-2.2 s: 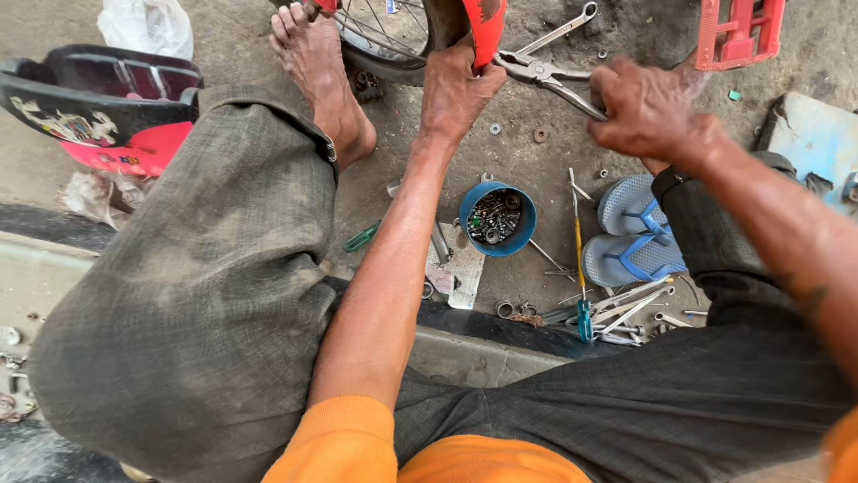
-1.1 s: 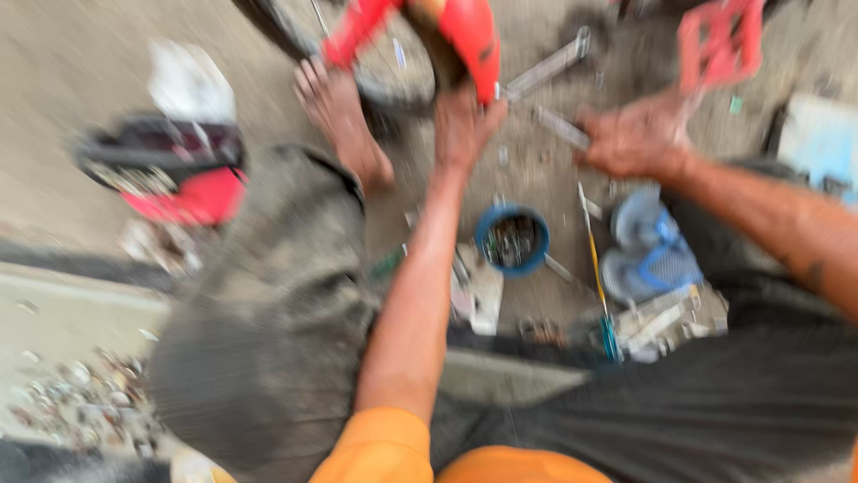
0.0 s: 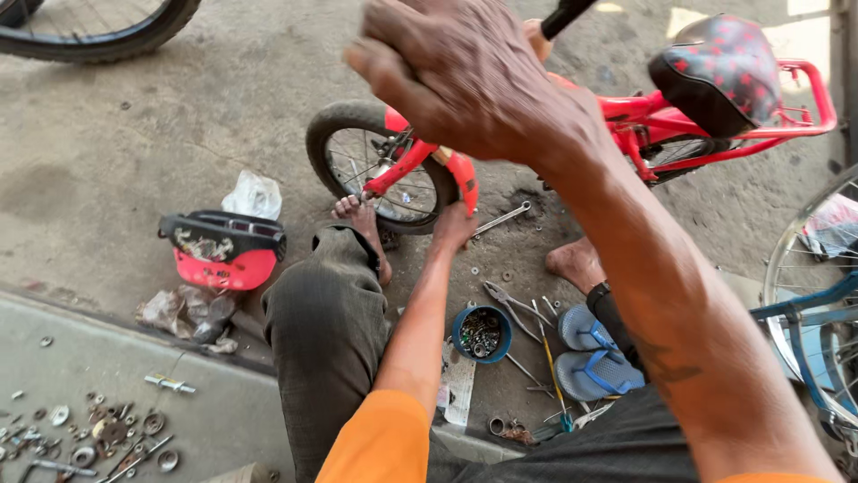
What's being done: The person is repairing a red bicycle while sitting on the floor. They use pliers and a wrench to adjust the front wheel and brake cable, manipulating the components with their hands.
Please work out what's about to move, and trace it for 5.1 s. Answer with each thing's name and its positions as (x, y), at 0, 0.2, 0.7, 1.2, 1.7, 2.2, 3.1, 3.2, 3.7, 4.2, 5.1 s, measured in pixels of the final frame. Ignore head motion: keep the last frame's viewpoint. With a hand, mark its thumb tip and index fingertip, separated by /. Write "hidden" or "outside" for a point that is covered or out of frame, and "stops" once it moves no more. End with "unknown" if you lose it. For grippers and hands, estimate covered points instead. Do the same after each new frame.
small red bicycle: (610, 114) (586, 99) (607, 97) (532, 103) (519, 107) (513, 105) (617, 118) (625, 116) (625, 115) (657, 125) (673, 126)
left hand: (476, 215)/(467, 212) (473, 213)/(471, 206) (390, 170)/(394, 180) (420, 165)/(399, 136) (409, 176)/(395, 130) (412, 176)/(399, 138) (363, 201)/(338, 171) (360, 204)/(340, 175) (385, 194)/(379, 169) (405, 204)/(401, 173) (427, 222)/(428, 146)
right hand: (374, 64)/(401, 64) (404, 77)/(426, 78) (506, 165)/(497, 147) (596, 232)/(574, 224) (595, 240)/(577, 231) (584, 226)/(571, 220) (622, 224)/(605, 207) (621, 213)/(611, 191) (632, 214)/(658, 217) (669, 213)/(692, 213) (674, 225)/(701, 218)

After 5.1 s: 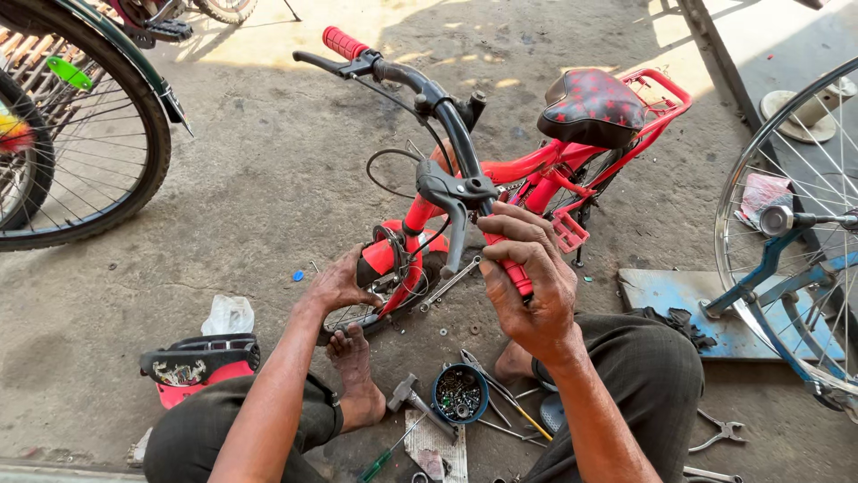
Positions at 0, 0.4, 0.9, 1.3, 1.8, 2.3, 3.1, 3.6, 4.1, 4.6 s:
small red bicycle: (516, 170) (510, 170) (499, 158) (431, 184) (422, 194) (466, 195) (444, 179) (451, 177) (451, 175) (442, 164)
left hand: (377, 308)/(362, 244) (382, 309)/(359, 245) (374, 301)/(351, 238) (374, 295)/(350, 238) (375, 288)/(347, 246) (373, 284)/(343, 240) (382, 274)/(334, 236) (370, 280)/(338, 239) (376, 274)/(346, 244) (368, 270)/(348, 244)
right hand: (482, 260)/(491, 250) (470, 276)/(493, 242) (461, 259)/(482, 213) (461, 243)/(479, 199) (468, 236)/(492, 197) (424, 247)/(425, 233) (418, 272)/(402, 267) (422, 263)/(412, 258) (393, 277)/(391, 274) (398, 281)/(391, 280)

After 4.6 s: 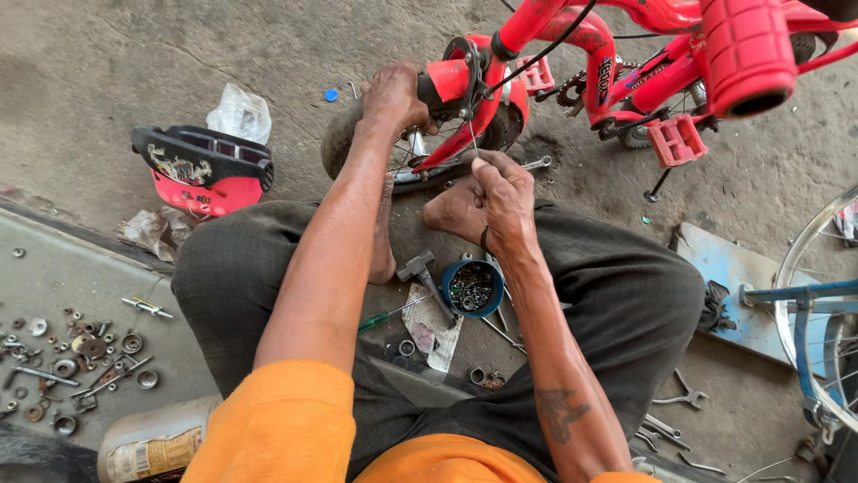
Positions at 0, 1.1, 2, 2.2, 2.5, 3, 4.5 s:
small red bicycle: (590, 38) (589, 39) (581, 64) (578, 67) (582, 55) (584, 50) (580, 40)
left hand: (429, 132)/(418, 87) (426, 131)/(422, 81) (426, 117)/(410, 84) (427, 118)/(407, 95) (428, 118)/(411, 92) (426, 113)/(405, 71) (411, 143)/(413, 107)
right hand: (474, 167)/(464, 161) (487, 164)/(476, 159) (479, 157)/(472, 150) (472, 155)/(465, 146) (468, 158)/(459, 148) (462, 159)/(454, 149) (492, 184)/(483, 176)

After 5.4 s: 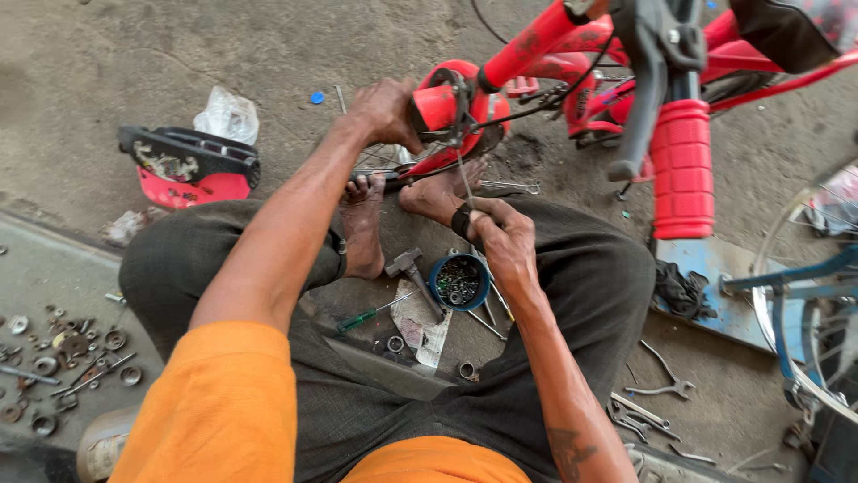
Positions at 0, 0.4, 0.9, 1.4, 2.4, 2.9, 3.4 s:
small red bicycle: (570, 54) (577, 47) (600, 57) (598, 92) (576, 66) (588, 52) (580, 50)
left hand: (415, 154)/(407, 103) (417, 154)/(410, 102) (430, 166)/(425, 117) (430, 173)/(424, 121) (433, 149)/(423, 99) (434, 155)/(425, 99) (432, 156)/(427, 104)
right hand: (480, 219)/(471, 202) (497, 207)/(497, 179) (495, 165)/(495, 145) (476, 182)/(483, 166) (480, 165)/(501, 130) (465, 152)/(467, 124) (467, 152)/(475, 124)

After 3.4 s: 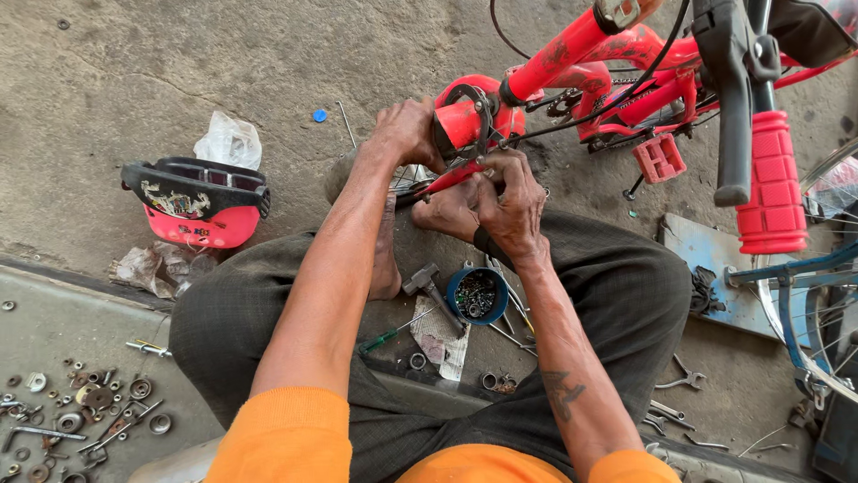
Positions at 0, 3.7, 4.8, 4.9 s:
metal pliers: (507, 284) (485, 277) (509, 215) (510, 202)
small red bicycle: (590, 60) hidden (566, 104) (567, 104)
right hand: (478, 178)/(488, 150) (486, 306)/(500, 283) (524, 244)/(535, 227) (525, 233)/(542, 213)

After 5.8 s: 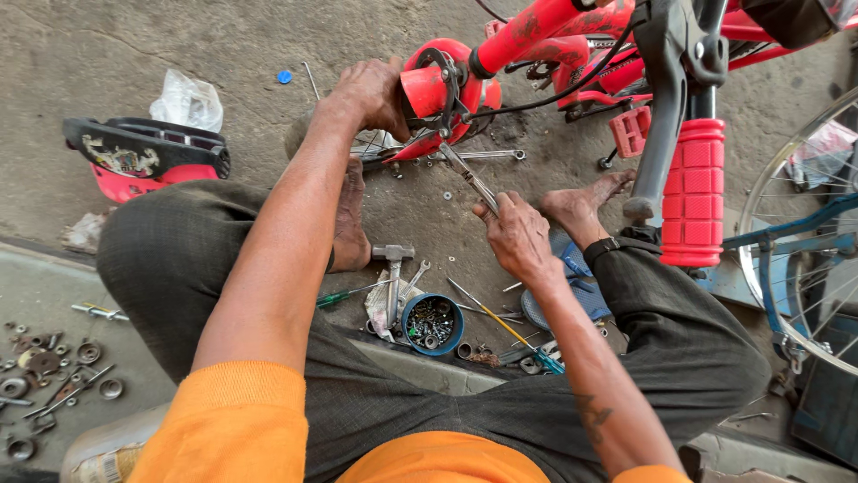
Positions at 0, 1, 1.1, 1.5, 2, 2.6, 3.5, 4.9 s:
metal pliers: (472, 180) (443, 190) (443, 185) (445, 180) (443, 176) (446, 183) (452, 173) (439, 166)
small red bicycle: (563, 43) (535, 52) (532, 49) (527, 39) (531, 36) (539, 36) (565, 87) (565, 87)
left hand: (402, 142)/(395, 80) (398, 141)/(392, 82) (397, 140)/(392, 82) (400, 129)/(390, 74) (398, 123)/(389, 65) (395, 119)/(390, 73) (455, 180)/(488, 194) (466, 177)/(440, 188)
right hand: (478, 207)/(497, 208) (437, 219)/(440, 227) (437, 220)/(440, 229) (440, 207)/(443, 218) (434, 214)/(440, 223) (437, 225)/(443, 226) (467, 211)/(454, 230) (445, 264)/(436, 254)

